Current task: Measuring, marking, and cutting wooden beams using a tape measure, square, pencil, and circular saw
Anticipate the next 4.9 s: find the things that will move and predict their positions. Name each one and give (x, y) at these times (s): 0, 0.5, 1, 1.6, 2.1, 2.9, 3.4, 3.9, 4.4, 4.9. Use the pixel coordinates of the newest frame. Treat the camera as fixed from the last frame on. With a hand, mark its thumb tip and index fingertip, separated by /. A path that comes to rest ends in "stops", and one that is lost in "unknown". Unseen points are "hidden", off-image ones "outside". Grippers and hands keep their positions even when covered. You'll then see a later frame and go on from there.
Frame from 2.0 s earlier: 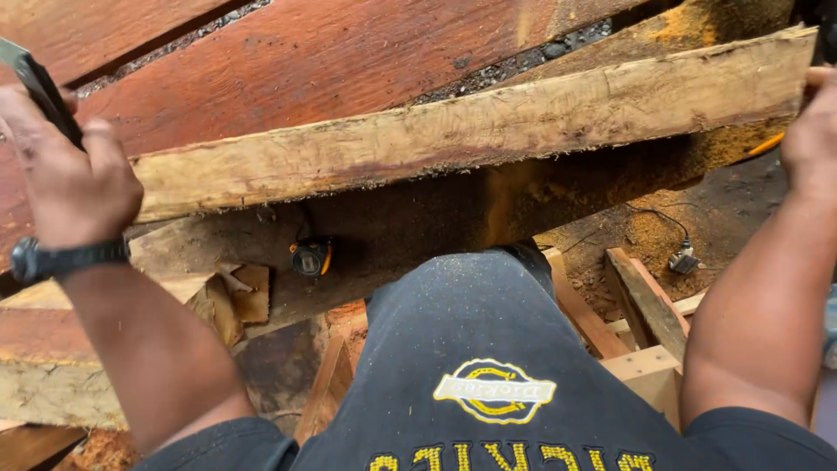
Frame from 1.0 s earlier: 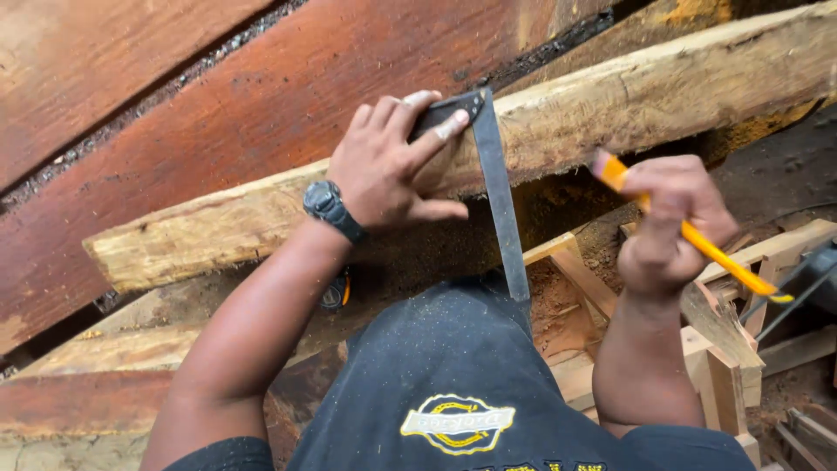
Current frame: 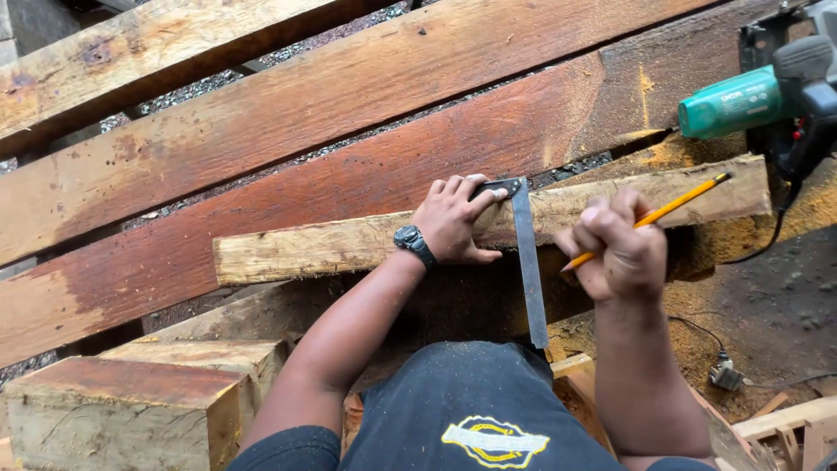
metal try square with black handle: (526, 238) (526, 242) (528, 243) (528, 233) (524, 221) (525, 215) stops
yellow pencil: (647, 220) (669, 296) (648, 255) (627, 257) (551, 231) (573, 235) (565, 222) (575, 215) (570, 225) (597, 245)
left hand: (495, 258)/(496, 198) (493, 259)/(496, 198) (495, 259)/(497, 199) (498, 258)/(502, 194) (500, 244)/(504, 188) (503, 243)/(505, 191) (501, 240)/(506, 189) (502, 247)/(505, 192) (505, 243)/(505, 193) (511, 237)/(506, 190)
right hand: (585, 220)/(625, 236) (625, 287)/(652, 314) (694, 262)/(593, 204) (602, 219)/(580, 215) (516, 221)/(524, 216) (550, 220)/(552, 213) (546, 206)/(546, 205) (551, 200)/(549, 199) (550, 210)/(549, 205) (575, 230)/(571, 219)

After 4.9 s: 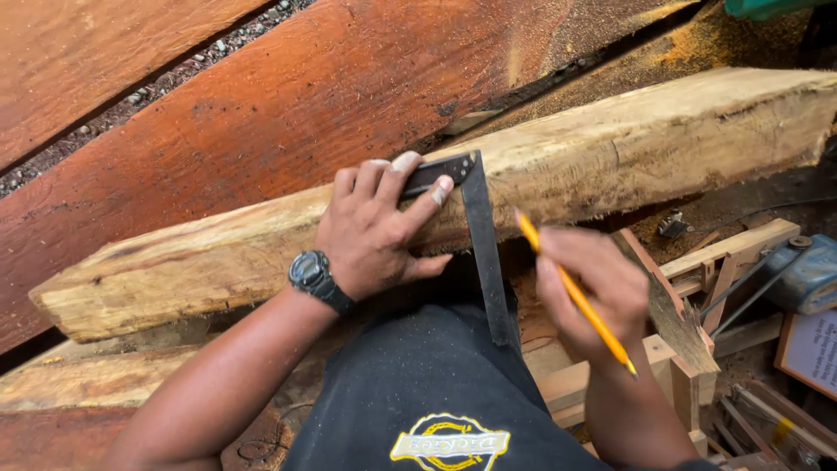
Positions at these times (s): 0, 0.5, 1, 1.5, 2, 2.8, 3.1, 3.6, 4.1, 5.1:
rough wooden beam: (455, 207) (455, 207) (451, 200) (440, 183) (439, 171) (423, 169) stops
metal try square with black handle: (481, 222) (468, 232) outside (69, 390) (35, 175) (442, 171) (448, 168) (453, 154) (450, 153) (452, 166)
yellow pencil: (575, 293) (604, 315) (800, 139) (763, 137) (795, 69) (605, 215) (528, 241) (515, 182) (495, 182) (519, 287)
left hand: (457, 262)/(447, 183) (463, 288)/(431, 184) outside/(18, 368) (20, 353)/(87, 357) (0, 231)/(50, 250) (394, 103)/(392, 95) (402, 109)/(399, 98) (407, 97)/(403, 88) (404, 97)/(400, 90) (409, 109)/(395, 99)
right hand: (546, 261)/(541, 245) (574, 323)/(555, 325) (826, 127)/(795, 107) (802, 141)/(766, 127) (805, 49)/(777, 81) (582, 182)/(573, 171) (491, 179)/(507, 196) (485, 139)/(478, 133) (465, 138)/(472, 137) (488, 265)/(488, 261)

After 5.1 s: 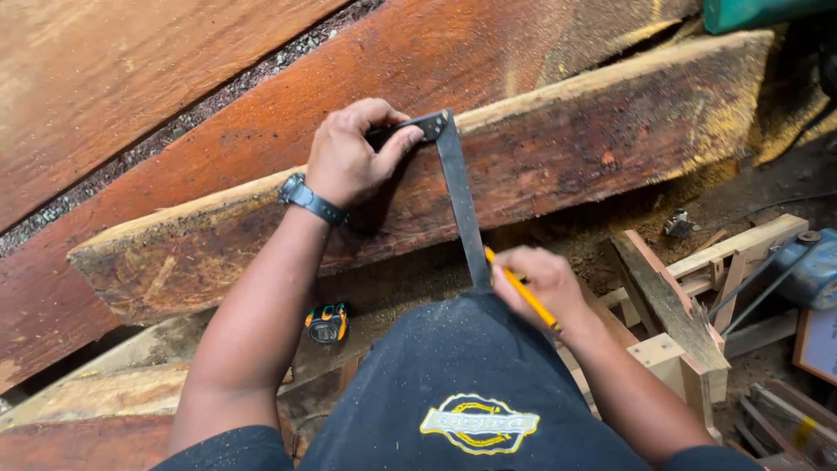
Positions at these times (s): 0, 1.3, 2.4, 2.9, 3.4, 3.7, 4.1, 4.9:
rough wooden beam: (434, 181) (434, 181) (434, 181) (434, 181) (434, 181) (396, 190) (379, 193) (376, 191)
metal try square with black handle: (456, 181) (119, 337) (181, 315) stops
yellow pencil: (523, 290) (438, 290) (372, 289) stops
green circular saw: (778, 13) (778, 13) (778, 13) (764, 104) (750, 199) (522, 394) (452, 341) (435, 338)
left hand: (415, 134)/(403, 125) (193, 336)/(156, 345) (344, 294)/(301, 290) (331, 366)/(290, 373) (311, 270)/(264, 253) (377, 188)/(356, 158) (408, 238)/(341, 155) (409, 251)/(343, 153)
right hand: (494, 270)/(493, 267) (457, 314)/(442, 294) (832, 51)/outside unknown

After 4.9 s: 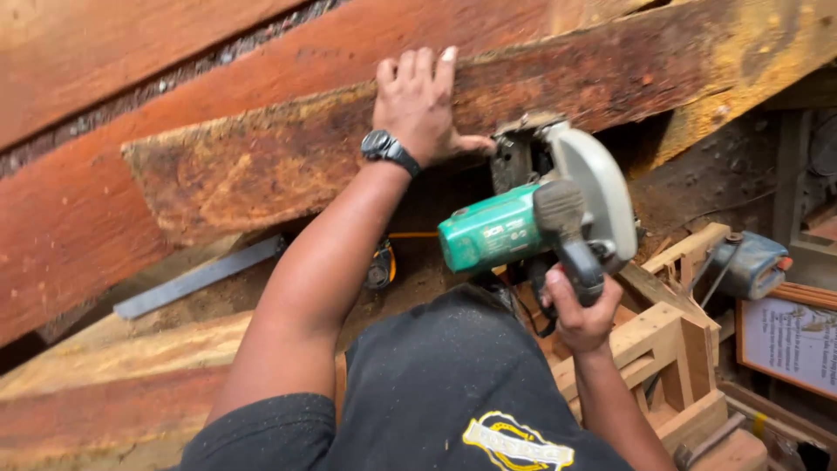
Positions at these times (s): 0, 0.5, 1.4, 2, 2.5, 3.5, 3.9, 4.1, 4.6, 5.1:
rough wooden beam: (451, 111) (438, 121) stops
green circular saw: (547, 212) (526, 202) (502, 184) (495, 173) (493, 161) (483, 120) (480, 103) (480, 97) (474, 80) (462, 56)
left hand: (496, 153)/(447, 47) (489, 148)/(445, 46) (486, 139)/(442, 46) (485, 129)/(442, 45) (484, 119)/(443, 46) (480, 93)/(446, 54) (478, 80)/(447, 66) (478, 76)/(447, 68) (476, 66)/(447, 68) (472, 49)/(443, 61)
right hand: (552, 272)/(548, 281) (554, 277)/(557, 282) (551, 270)/(555, 277) (547, 262)/(549, 271) (546, 254)/(549, 258) (544, 228)/(548, 237) (541, 218)/(545, 226) (540, 214)/(544, 224) (540, 203)/(545, 211) (538, 188)/(543, 196)

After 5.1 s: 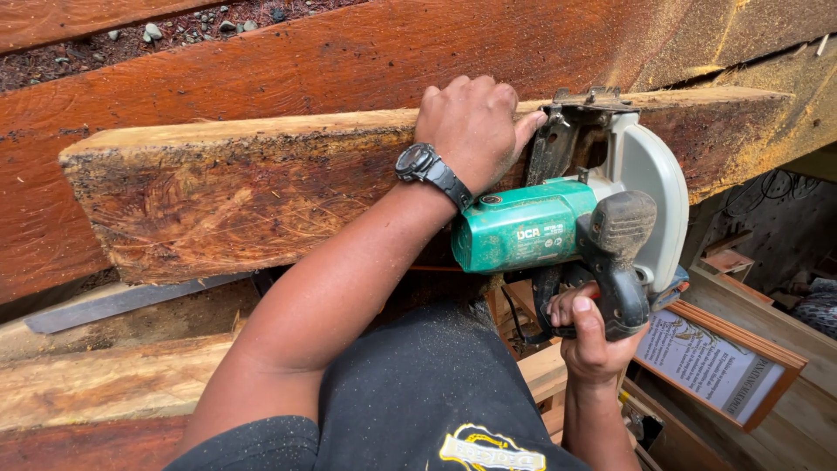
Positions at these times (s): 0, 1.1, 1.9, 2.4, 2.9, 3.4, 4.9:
rough wooden beam: (471, 170) (445, 173) (451, 177) (471, 177) (469, 164) (465, 145) (465, 145)
green circular saw: (588, 216) (601, 177) (612, 128) (617, 143) (621, 162) (624, 177) outside
left hand: (544, 120)/(503, 115) (403, 106)/(381, 105) (381, 83)/(360, 77) (440, 153)/(433, 107) (450, 253)/(448, 124) (447, 249)/(447, 127) (472, 173)/(420, 99)
right hand: (580, 301)/(580, 306) (594, 266)/(594, 268) (609, 206)/(603, 191) (604, 209)/(596, 192) (613, 218)/(600, 210) (613, 221)/(600, 216) outside

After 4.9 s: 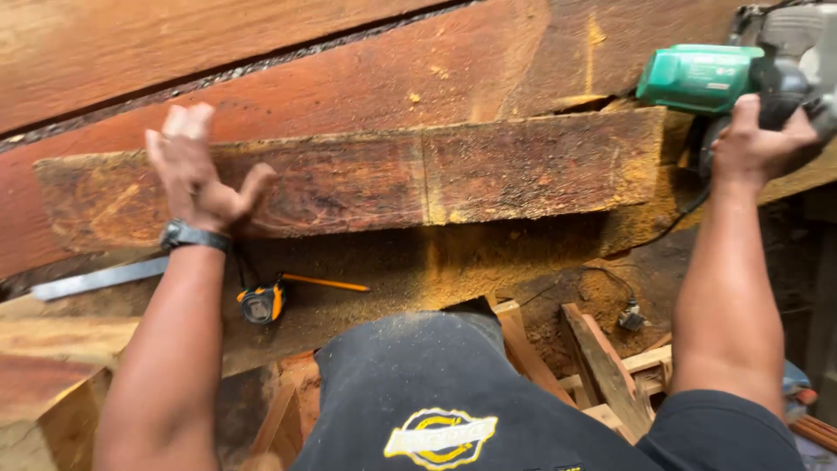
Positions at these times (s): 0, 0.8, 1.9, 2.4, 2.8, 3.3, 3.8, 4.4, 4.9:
rough wooden beam: (366, 177) (394, 190) (376, 152) (363, 154) (363, 154) (363, 154) (363, 154) (363, 154) (355, 170)
green circular saw: (756, 79) (688, 98) (688, 98) (587, 153) (495, 204) (360, 277) (341, 271) (331, 254) (333, 249)
left hand: (262, 166)/(205, 111) (86, 154)/(44, 181) outside/(41, 242) (307, 118)/(282, 100) (318, 127)/(285, 133) (328, 211)/(293, 104) (330, 210)/(288, 110) (327, 196)/(285, 102) (325, 193)/(283, 96)
right hand: (754, 96)/(765, 101) (655, 105)/(660, 147) (652, 128)/(622, 130) unknown

